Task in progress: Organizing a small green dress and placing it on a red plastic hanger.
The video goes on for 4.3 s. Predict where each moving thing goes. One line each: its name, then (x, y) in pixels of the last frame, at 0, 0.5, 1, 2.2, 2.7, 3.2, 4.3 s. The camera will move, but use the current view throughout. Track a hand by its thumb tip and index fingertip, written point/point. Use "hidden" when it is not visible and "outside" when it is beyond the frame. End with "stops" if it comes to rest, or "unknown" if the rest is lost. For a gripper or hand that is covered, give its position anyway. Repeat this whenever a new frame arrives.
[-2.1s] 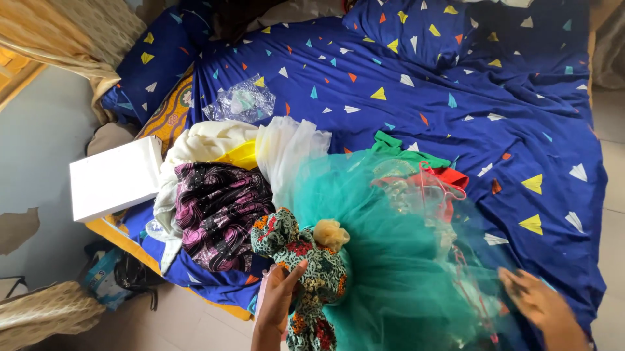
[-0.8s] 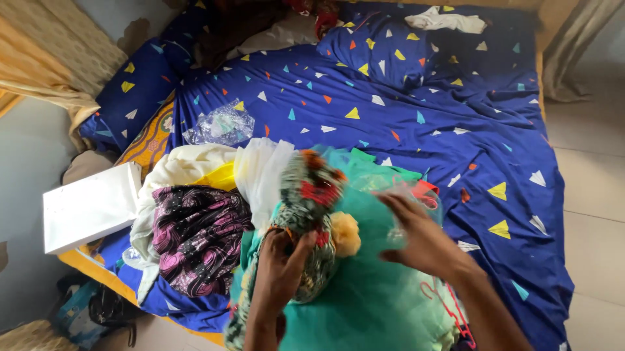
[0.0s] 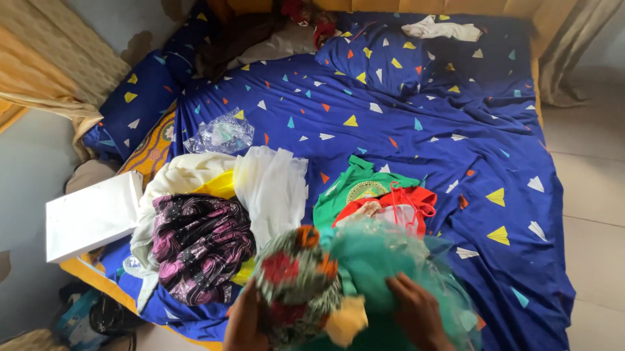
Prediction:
green tulle dress with patterned bodice: (342, 288) (323, 283) (318, 279) (323, 293) (324, 295) (325, 295) (306, 292)
left hand: (254, 277)/(270, 273) (245, 295)/(248, 283) (259, 326)/(280, 295) (275, 344)/(307, 302) unknown
right hand: (400, 301)/(389, 283) (481, 289)/(476, 281) (385, 258)/(380, 258) (356, 235)/(357, 217) (333, 237)/(340, 249) (338, 244)/(333, 235) (359, 335)/(349, 251)

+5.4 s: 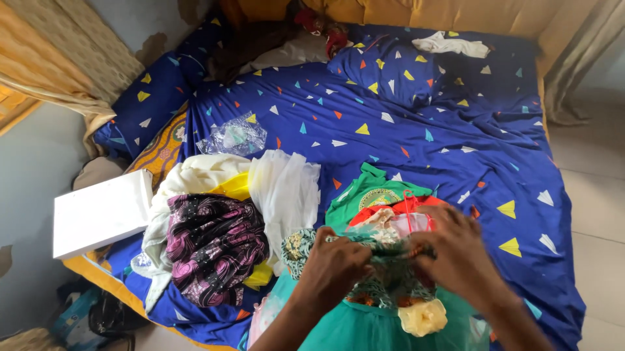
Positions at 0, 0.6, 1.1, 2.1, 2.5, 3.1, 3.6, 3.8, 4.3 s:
green tulle dress with patterned bodice: (376, 297) (383, 302) (379, 266) (376, 256) (376, 265) (380, 273) stops
left hand: (370, 271)/(364, 264) (363, 274)/(351, 263) (355, 208)/(346, 190) (353, 182)/(356, 187) (354, 197)/(352, 199) (366, 217)/(368, 221) (369, 222)/(368, 229) (370, 222)/(369, 231) (373, 222)/(369, 225)
right hand: (419, 260)/(406, 240) (423, 271)/(415, 252) (416, 203)/(415, 194) (399, 211)/(398, 205) (390, 232)/(390, 224) (373, 217)/(375, 213) (375, 225)/(378, 219) (379, 221)/(384, 218) (378, 214)/(379, 212)

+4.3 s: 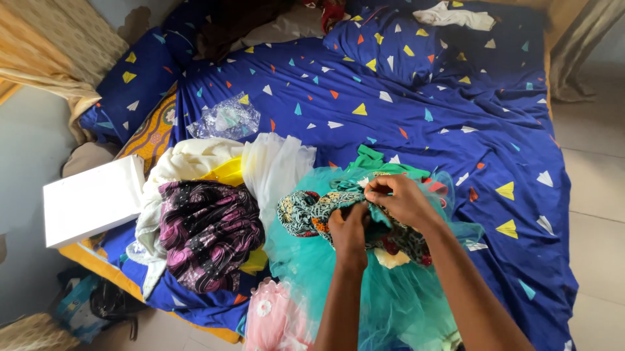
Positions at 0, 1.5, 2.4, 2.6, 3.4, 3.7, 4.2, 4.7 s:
left hand: (364, 204)/(360, 207) (365, 205)/(345, 205) (374, 234)/(354, 207) (374, 238)/(342, 206) (376, 259)/(330, 218) stops
right hand: (369, 197)/(370, 194) (366, 197)/(365, 199) (380, 199)/(385, 198) (371, 200)/(374, 195) (371, 209)/(374, 205) (368, 213)/(370, 211) stops

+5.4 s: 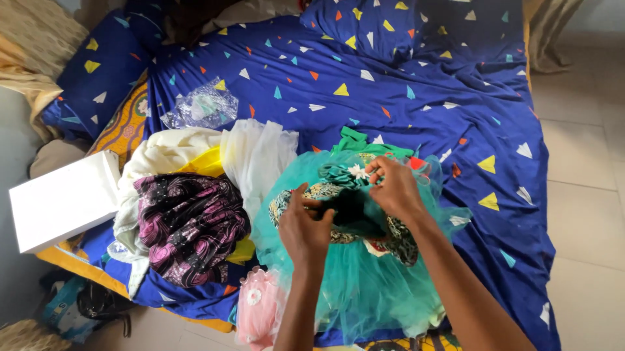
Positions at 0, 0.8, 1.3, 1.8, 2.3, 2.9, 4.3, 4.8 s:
green tulle dress with patterned bodice: (352, 244) (359, 249) (349, 254) (351, 260) (361, 254) (350, 260) (354, 251) (352, 251)
left hand: (331, 214)/(307, 186) (336, 204)/(321, 197) (283, 202)/(277, 193) (343, 215)/(339, 218) (336, 244)/(321, 231) (309, 218)/(316, 204) (410, 290)/(395, 266) (393, 232)/(389, 222)
right hand: (372, 190)/(368, 172) (325, 237)/(317, 220) (332, 220)/(330, 210) (353, 212)/(347, 201) (368, 213)/(362, 198) (360, 217)/(355, 210) (378, 187)/(355, 196) (433, 183)/(418, 174)

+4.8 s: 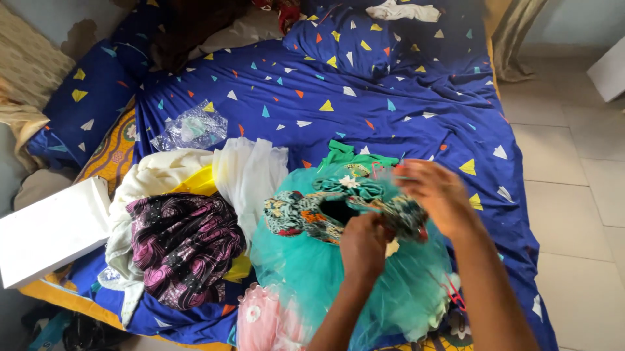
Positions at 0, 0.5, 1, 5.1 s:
red plastic hanger: (454, 294) hidden hidden (545, 294)
left hand: (383, 228)/(378, 219) (378, 212)/(370, 217) (356, 207)/(356, 204) (357, 215)/(344, 205)
right hand: (413, 179)/(400, 173) (400, 219)/(391, 216) (391, 217)/(392, 214) (512, 306)/(520, 281)

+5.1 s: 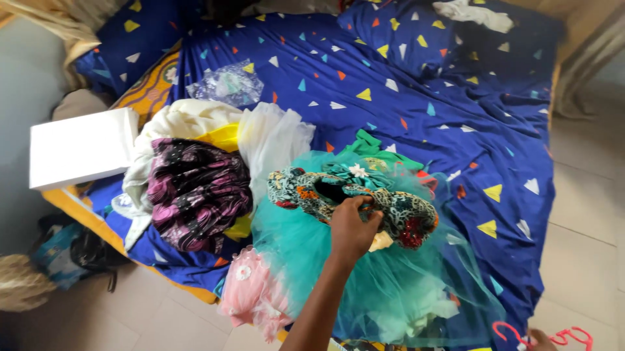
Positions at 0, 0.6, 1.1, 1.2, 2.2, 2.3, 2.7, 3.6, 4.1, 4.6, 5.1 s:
green tulle dress with patterned bodice: (361, 239) (366, 237) (364, 237) (363, 237) (345, 233) (344, 232) (346, 234) (357, 223) (353, 227) (354, 223) (360, 204)
red plastic hanger: (545, 340) (512, 337) (512, 324) (523, 330) (351, 117) (335, 112) (337, 162) (354, 171) (365, 184) (374, 168) (372, 136)
left hand: (381, 214)/(370, 200) (383, 219)/(372, 203) (381, 220)/(372, 203) (379, 218)/(371, 203) (333, 174)/(320, 168) (332, 171)/(318, 169) (322, 170)/(312, 169) (319, 163)/(320, 157) (299, 148)/(302, 144) (335, 137)/(333, 132) (353, 121)/(353, 117)
right hand: (505, 342)/(521, 321) (493, 319)/(499, 313) (530, 316)/(520, 314) (538, 318)/(531, 318) (370, 132)/(370, 120) (356, 130)/(350, 118) (354, 169)/(349, 160) (379, 182)/(374, 177) (388, 191)/(384, 179) (386, 175)/(381, 163) (374, 145)/(375, 138)

